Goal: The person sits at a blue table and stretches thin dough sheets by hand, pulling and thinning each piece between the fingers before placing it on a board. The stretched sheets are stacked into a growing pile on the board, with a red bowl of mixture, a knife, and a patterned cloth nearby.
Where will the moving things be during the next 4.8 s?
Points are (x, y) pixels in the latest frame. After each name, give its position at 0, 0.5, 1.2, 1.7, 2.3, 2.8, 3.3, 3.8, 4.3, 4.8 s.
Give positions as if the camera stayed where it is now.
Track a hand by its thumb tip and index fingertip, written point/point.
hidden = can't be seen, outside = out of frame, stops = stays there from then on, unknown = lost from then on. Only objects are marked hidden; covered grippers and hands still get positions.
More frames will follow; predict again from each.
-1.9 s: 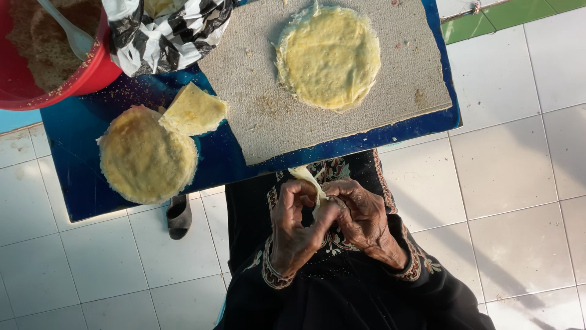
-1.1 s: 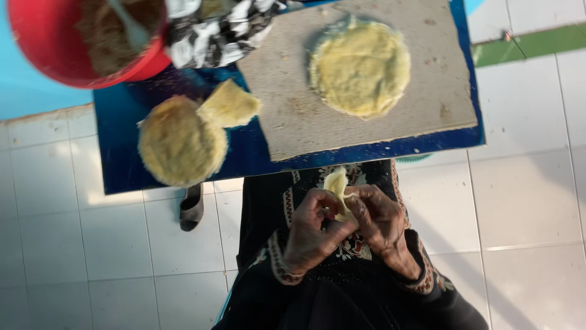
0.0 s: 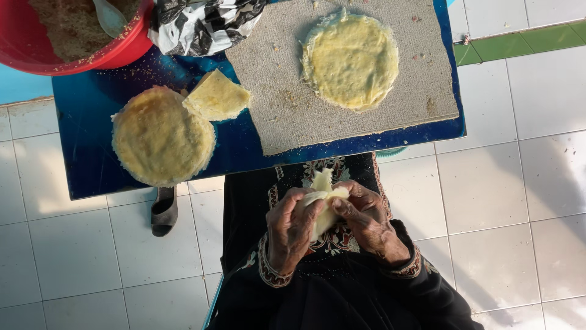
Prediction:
thin dough sheet: (331, 197) (345, 194) (392, 188) (420, 176) (356, 54) (351, 60) stops
thin dough sheet: (318, 204) (303, 199) (304, 197) (278, 195) (282, 193) (302, 184) (325, 195) (362, 140) (379, 131) (363, 165)
left hand: (319, 201)/(315, 193) (289, 194)/(292, 187) (273, 194)/(279, 189) (276, 188)/(280, 182) (279, 188)/(283, 182) (305, 200)/(306, 194) (302, 187)/(310, 180) (326, 148)/(323, 137) (328, 155)/(368, 152) (355, 189)/(363, 165)
right hand: (338, 201)/(331, 194) (368, 189)/(360, 180) (441, 180)/(432, 171) (475, 166)/(444, 151) (384, 15)/(378, 20) (392, 75)/(400, 62) (348, 190)/(337, 190) (394, 148)/(389, 139) (372, 168)/(360, 155) (400, 184)/(377, 163)

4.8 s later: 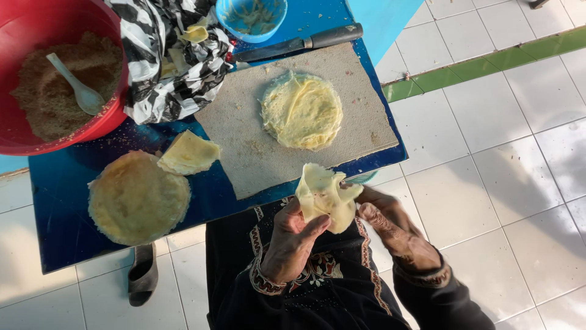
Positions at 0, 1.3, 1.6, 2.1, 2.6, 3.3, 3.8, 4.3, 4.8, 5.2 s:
thin dough sheet: (326, 196) (300, 101) (301, 106) (301, 105) (300, 111) stops
stack of round yellow dough sheets: (138, 198) (138, 198) (138, 198) (138, 198) (138, 198) (133, 189) (228, 237) (283, 241) (324, 267) (305, 247)
left hand: (324, 218)/(328, 196) (283, 112)/(261, 83) (282, 115)/(268, 86) (283, 115)/(273, 96) (232, 155)/(211, 138) (120, 188)/(86, 183) (195, 276)/(205, 235) (274, 257)/(282, 224) (309, 269)/(322, 255) (287, 253)/(293, 243)
right hand: (361, 208)/(341, 192) (328, 99)/(334, 70) (328, 108)/(334, 75) (319, 142)/(314, 129) (308, 159)/(310, 149) (256, 233)/(249, 224) (267, 224)/(254, 209) (300, 229)/(289, 220) (337, 254)/(329, 242) (306, 240)/(309, 221)

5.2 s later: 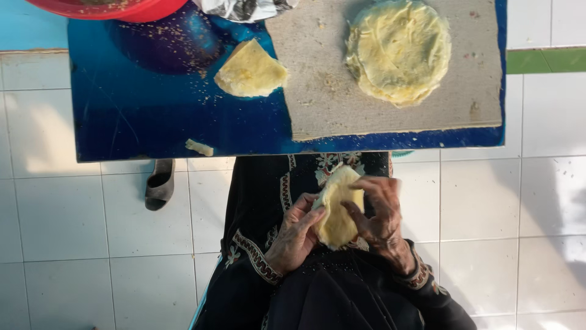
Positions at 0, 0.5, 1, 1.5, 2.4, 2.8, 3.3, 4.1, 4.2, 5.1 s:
stack of round yellow dough sheets: (339, 207) (333, 191) (332, 177) (330, 176) (324, 196) (340, 194) (338, 191) (344, 193) (344, 193) (339, 197)
small dough scrap: (200, 148) (200, 148) (200, 148) (209, 162) hidden hidden hidden hidden hidden hidden
left hand: (320, 208)/(327, 200) (332, 206)/(328, 194) (321, 186)/(326, 179) (308, 183)/(316, 177) (307, 194)/(311, 187) (327, 198)/(327, 194) (345, 207)/(334, 187) (342, 200)/(337, 194) (344, 201)/(341, 197) (349, 208)/(334, 194)
right hand: (340, 200)/(351, 182) (346, 209)/(338, 203) (316, 201)/(312, 189) (231, 176)/(209, 158) (460, 126)/(467, 116) (346, 215)/(351, 201) (350, 205)/(345, 199) (350, 208)/(349, 199) (350, 209)/(350, 201) (348, 213)/(347, 208)

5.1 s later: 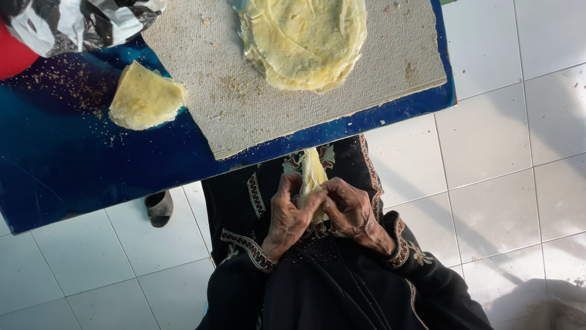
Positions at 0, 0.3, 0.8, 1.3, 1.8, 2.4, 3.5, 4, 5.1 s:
stack of round yellow dough sheets: (313, 182) (313, 183) (318, 182) (322, 185) (313, 188) (309, 184) (267, 192) (256, 194) (256, 184)
thin dough sheet: hidden hidden hidden hidden (325, 191) (327, 190) (320, 189) (319, 192) outside
left hand: (322, 193)/(305, 181) (311, 187)/(305, 181) (317, 198)/(311, 190) (317, 192)/(312, 186) (304, 191)/(304, 186) (310, 187)/(301, 184) (250, 206)/(251, 192) (233, 209)/(229, 189) (230, 184)/(236, 173)
right hand: (323, 197)/(324, 192) (325, 194)/(323, 184) (325, 190)/(323, 181) (329, 191)/(328, 180) (334, 182)/(328, 176) (328, 192)/(321, 180) (335, 190)/(323, 174) (346, 192)/(337, 181) (326, 4)/outside

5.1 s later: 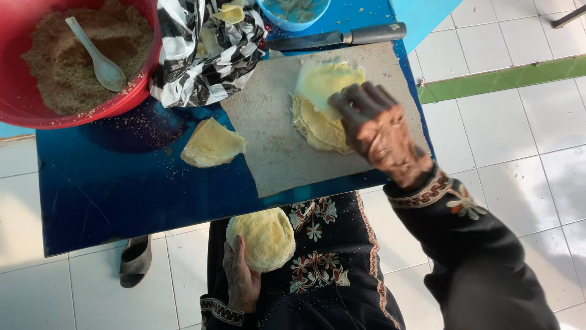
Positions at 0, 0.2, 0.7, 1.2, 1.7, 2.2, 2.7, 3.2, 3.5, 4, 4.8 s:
stack of round yellow dough sheets: (261, 239) (261, 241) (261, 240) (261, 240) (261, 238) (285, 247) (311, 245) (306, 236) (305, 233) (306, 237) (309, 238)
thin dough sheet: (330, 84) (335, 94) (334, 95) (348, 46) (337, 103) (338, 116) stops
left hand: (238, 237)/(242, 228) (238, 239)/(242, 229) (239, 239)/(241, 230) (239, 238)/(243, 230) (239, 237)/(242, 227) (257, 252)/(262, 228) (276, 255)/(284, 249) (289, 243)/(297, 243) (302, 248)/(300, 241) (300, 249)/(299, 243) (311, 255)/(301, 244)
right hand: (345, 105)/(332, 98) (349, 128)/(338, 110) (346, 121)/(338, 109) (383, 62)/(367, 53) (334, 149)/(334, 122) (311, 249)/(308, 215) (331, 233)/(323, 214) (314, 234)/(316, 221) (312, 252)/(311, 239) (315, 253)/(311, 246) (317, 247)/(317, 240)

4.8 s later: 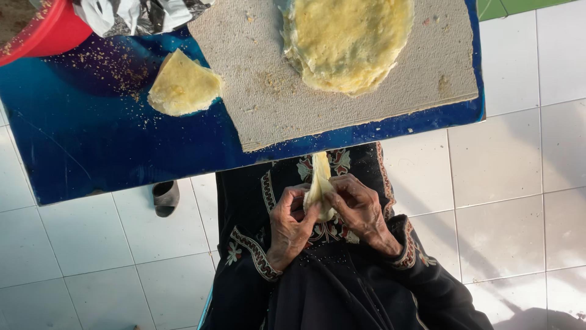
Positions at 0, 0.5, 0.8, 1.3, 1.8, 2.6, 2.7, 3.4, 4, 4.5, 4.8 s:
stack of round yellow dough sheets: (320, 186) (312, 188) (315, 190) (313, 194) (311, 195) (309, 197) (308, 198) (308, 195) (307, 197) (305, 198) (302, 196)
left hand: (321, 203)/(311, 192) (308, 193)/(303, 186) (319, 203)/(307, 192) (310, 198)/(302, 188) (309, 197)/(305, 191) (317, 200)/(307, 188) (309, 193)/(302, 187) (305, 201)/(297, 196) (298, 195)/(292, 191) (302, 191)/(297, 186) (294, 191)/(287, 193)
right hand: (327, 196)/(328, 188) (327, 201)/(326, 185) (323, 198)/(321, 189) (320, 198)/(317, 192) (319, 194)/(320, 183) (320, 199)/(317, 187) (320, 198)/(317, 189) (322, 201)/(319, 183) (324, 197)/(319, 185) (327, 194)/(320, 187) (311, 208)/(311, 190)

